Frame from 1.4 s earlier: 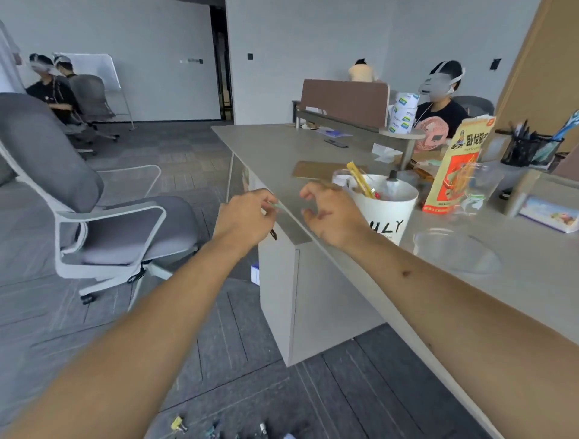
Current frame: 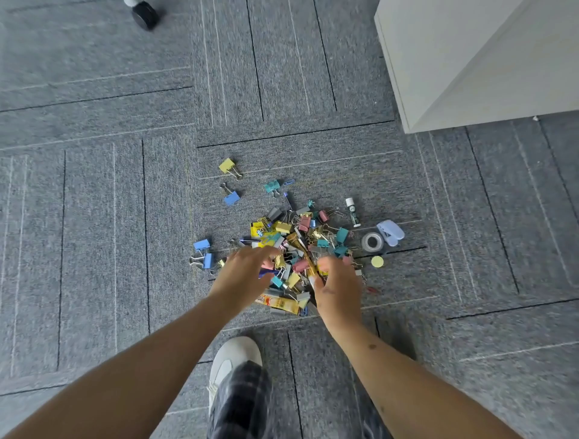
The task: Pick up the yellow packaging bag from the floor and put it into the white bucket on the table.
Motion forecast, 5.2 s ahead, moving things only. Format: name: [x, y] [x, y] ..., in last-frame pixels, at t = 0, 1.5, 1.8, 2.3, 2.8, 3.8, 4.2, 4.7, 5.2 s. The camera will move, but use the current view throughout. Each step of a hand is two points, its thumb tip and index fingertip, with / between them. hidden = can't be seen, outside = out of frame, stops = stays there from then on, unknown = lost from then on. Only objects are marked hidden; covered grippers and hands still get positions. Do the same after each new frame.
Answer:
golden stick packet: [306, 256] [326, 242] [344, 238] [343, 241] [344, 240] [347, 219] [343, 226] [338, 225] [335, 230]
golden stick packet: [279, 303] [282, 289] [265, 266] [258, 225] [251, 224] [257, 231] stops
yellow and white sachet: [266, 237] [266, 237] [266, 237] [266, 237] [265, 242] [275, 235] stops
left hand: [272, 273]/[280, 249] [265, 292]/[275, 265] [254, 273]/[262, 256] [254, 236]/[246, 211] [264, 240]/[253, 234] [270, 236]/[264, 234] [272, 235]/[268, 232] [271, 236]/[266, 233] [274, 240]/[266, 237]
right hand: [317, 279]/[319, 268] [335, 262]/[339, 256] [344, 257]/[349, 245] [344, 253]/[344, 252] [347, 257]/[344, 251] [351, 241]/[349, 228] [337, 237]/[344, 232] [340, 250]/[339, 229] [335, 251]/[337, 247]

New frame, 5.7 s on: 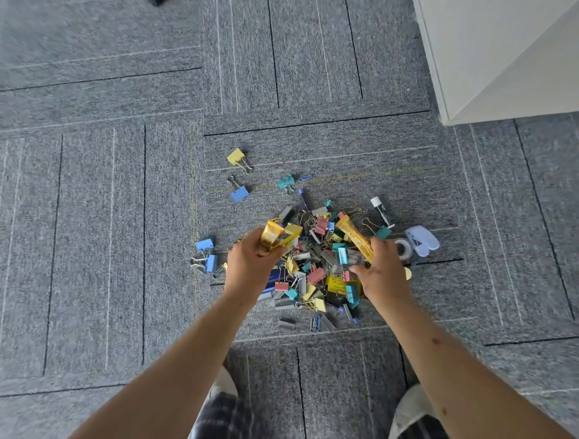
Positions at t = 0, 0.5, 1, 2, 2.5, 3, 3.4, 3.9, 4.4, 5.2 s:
golden stick packet: [356, 238] [353, 246] [357, 245] [348, 258] [390, 199] [375, 210] [382, 211] outside hidden hidden
golden stick packet: [271, 236] [270, 237] [270, 239] [272, 235] [273, 230] [272, 229] [270, 222] outside hidden hidden
yellow and white sachet: [289, 237] [289, 237] [289, 238] [290, 243] [289, 237] [291, 232] [291, 224] [296, 45] hidden hidden
yellow and white sachet: [337, 282] [335, 282] [344, 271] [338, 263] [390, 252] [436, 243] hidden hidden hidden hidden
small dark bottle with white cap: [382, 212] [382, 212] [382, 212] [382, 212] [381, 209] [392, 175] [408, 128] outside hidden hidden
left hand: [286, 246]/[280, 240] [284, 248]/[280, 243] [284, 249]/[279, 242] [287, 245]/[281, 237] [284, 236]/[278, 221] [283, 230]/[283, 212] [285, 223]/[281, 196] [268, 37]/outside unknown
right hand: [352, 264]/[366, 242] [355, 272]/[363, 247] [358, 265]/[366, 242] [342, 257]/[342, 254] [366, 200]/[386, 203] [374, 218]/[386, 204] [380, 215]/[386, 202] outside unknown

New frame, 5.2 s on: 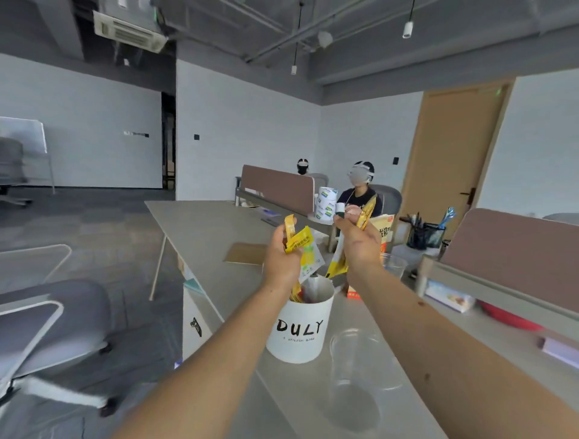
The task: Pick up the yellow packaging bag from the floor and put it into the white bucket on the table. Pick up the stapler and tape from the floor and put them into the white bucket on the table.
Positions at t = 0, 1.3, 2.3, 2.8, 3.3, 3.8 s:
golden stick packet: [365, 215] [321, 263] [294, 287] hidden hidden hidden
golden stick packet: [289, 231] [278, 272] [277, 281] hidden hidden hidden
yellow and white sachet: [306, 253] [299, 283] [299, 283] [299, 283] hidden hidden
yellow and white sachet: [338, 260] [310, 291] [304, 297] [301, 300] hidden hidden
left hand: [300, 252]/[301, 221] [288, 272]/[292, 268] [274, 280]/[270, 259] [129, 385]/[133, 362] outside outside
right hand: [337, 217]/[345, 220] [300, 262]/[310, 265] [295, 270]/[294, 258] [175, 370]/[177, 356] outside outside

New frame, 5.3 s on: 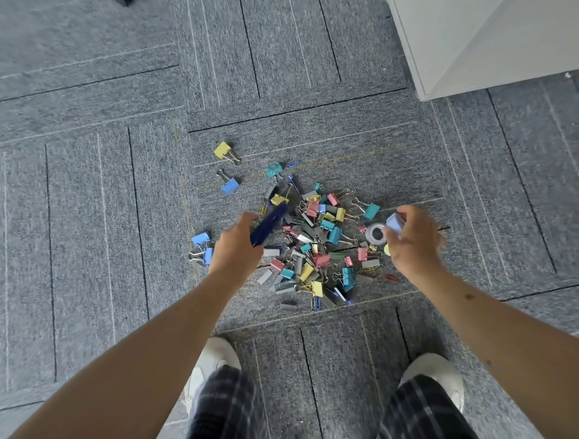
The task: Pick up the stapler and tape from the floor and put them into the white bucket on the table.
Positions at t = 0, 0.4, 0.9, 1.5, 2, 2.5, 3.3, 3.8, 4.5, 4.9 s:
blue utility knife: [269, 224] [257, 217] [262, 208] [312, 242] [344, 241] [402, 232] [353, 201] hidden hidden hidden
light blue mini stapler: [395, 223] [393, 212] [400, 227] [387, 239] [428, 239] [466, 251] [464, 211] hidden hidden hidden
roll of clear tape: [376, 234] [376, 234] [377, 234] [375, 234] [413, 229] [446, 240] [435, 198] hidden hidden hidden
small round pale yellow object: [387, 250] [387, 250] [387, 250] [387, 250] [387, 250] [392, 250] [350, 219] outside hidden hidden
left hand: [255, 246]/[256, 217] [254, 244]/[240, 198] [263, 240]/[257, 204] [310, 267]/[310, 230] [341, 264]/[342, 239] [408, 249]/[394, 223] [368, 222]/[355, 188] unknown
right hand: [385, 227]/[397, 216] [378, 212]/[393, 196] [384, 234]/[391, 221] [374, 246]/[382, 221] [408, 237]/[424, 215] [440, 246]/[457, 228] [434, 206]/[447, 184] unknown

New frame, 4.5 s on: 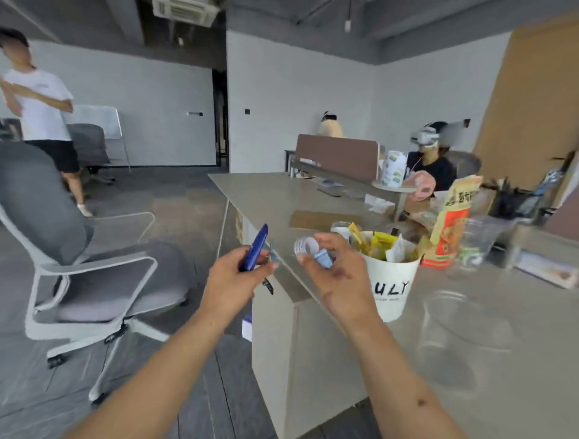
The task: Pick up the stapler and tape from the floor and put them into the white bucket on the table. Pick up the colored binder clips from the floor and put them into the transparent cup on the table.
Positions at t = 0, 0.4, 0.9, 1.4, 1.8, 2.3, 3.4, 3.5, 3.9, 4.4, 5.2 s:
blue utility knife: [255, 248] [356, 217] [371, 204] [384, 203] [382, 227] [376, 240] [374, 250] [374, 250] [374, 250] [374, 250] hidden
light blue mini stapler: [324, 259] [442, 198] [426, 219] [444, 216] [435, 217] [431, 222] [406, 253] [406, 253] hidden hidden hidden
roll of clear tape: [306, 248] [422, 197] [410, 219] [410, 252] [410, 252] [410, 252] hidden hidden hidden hidden hidden
left hand: [276, 265]/[270, 255] [373, 235]/[364, 228] [396, 212]/[374, 219] [385, 191]/[387, 188] [382, 223]/[384, 184] [376, 225]/[380, 217] [361, 234]/[372, 218] [353, 228]/[359, 211] [257, 263]/[261, 258] [166, 425]/[175, 429] outside
right hand: [300, 253]/[309, 241] [412, 203]/[423, 196] [405, 234]/[413, 217] [428, 197]/[433, 198] [424, 208]/[427, 206] [424, 212]/[434, 209] [405, 214]/[406, 226] [397, 221]/[399, 226] [317, 255]/[314, 252] [232, 388]/[232, 377] outside

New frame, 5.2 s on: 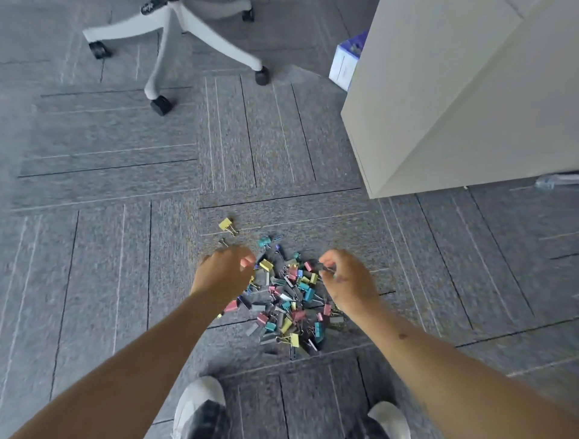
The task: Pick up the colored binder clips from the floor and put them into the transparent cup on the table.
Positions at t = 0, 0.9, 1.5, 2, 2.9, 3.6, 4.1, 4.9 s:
bunch of small gold binder clips: [266, 264] [246, 280] [245, 278] [274, 282] [287, 282] [277, 286] [275, 290] [284, 282]
teal binder clip: [308, 295] [308, 295] [308, 295] [308, 295] [308, 295] [310, 295] [312, 290] [338, 282]
left hand: [246, 263]/[255, 260] [249, 279]/[248, 268] [252, 280]/[248, 275] [279, 279]/[284, 267] [303, 281]/[298, 281] [289, 293]/[286, 278] [288, 286]/[288, 280] [295, 280]/[300, 269]
right hand: [323, 269]/[322, 260] [291, 271]/[291, 254] [296, 280]/[299, 272] [320, 272]/[316, 275] [336, 278]/[332, 278] [310, 299]/[316, 285] [308, 296]/[315, 285] [329, 287]/[327, 277]

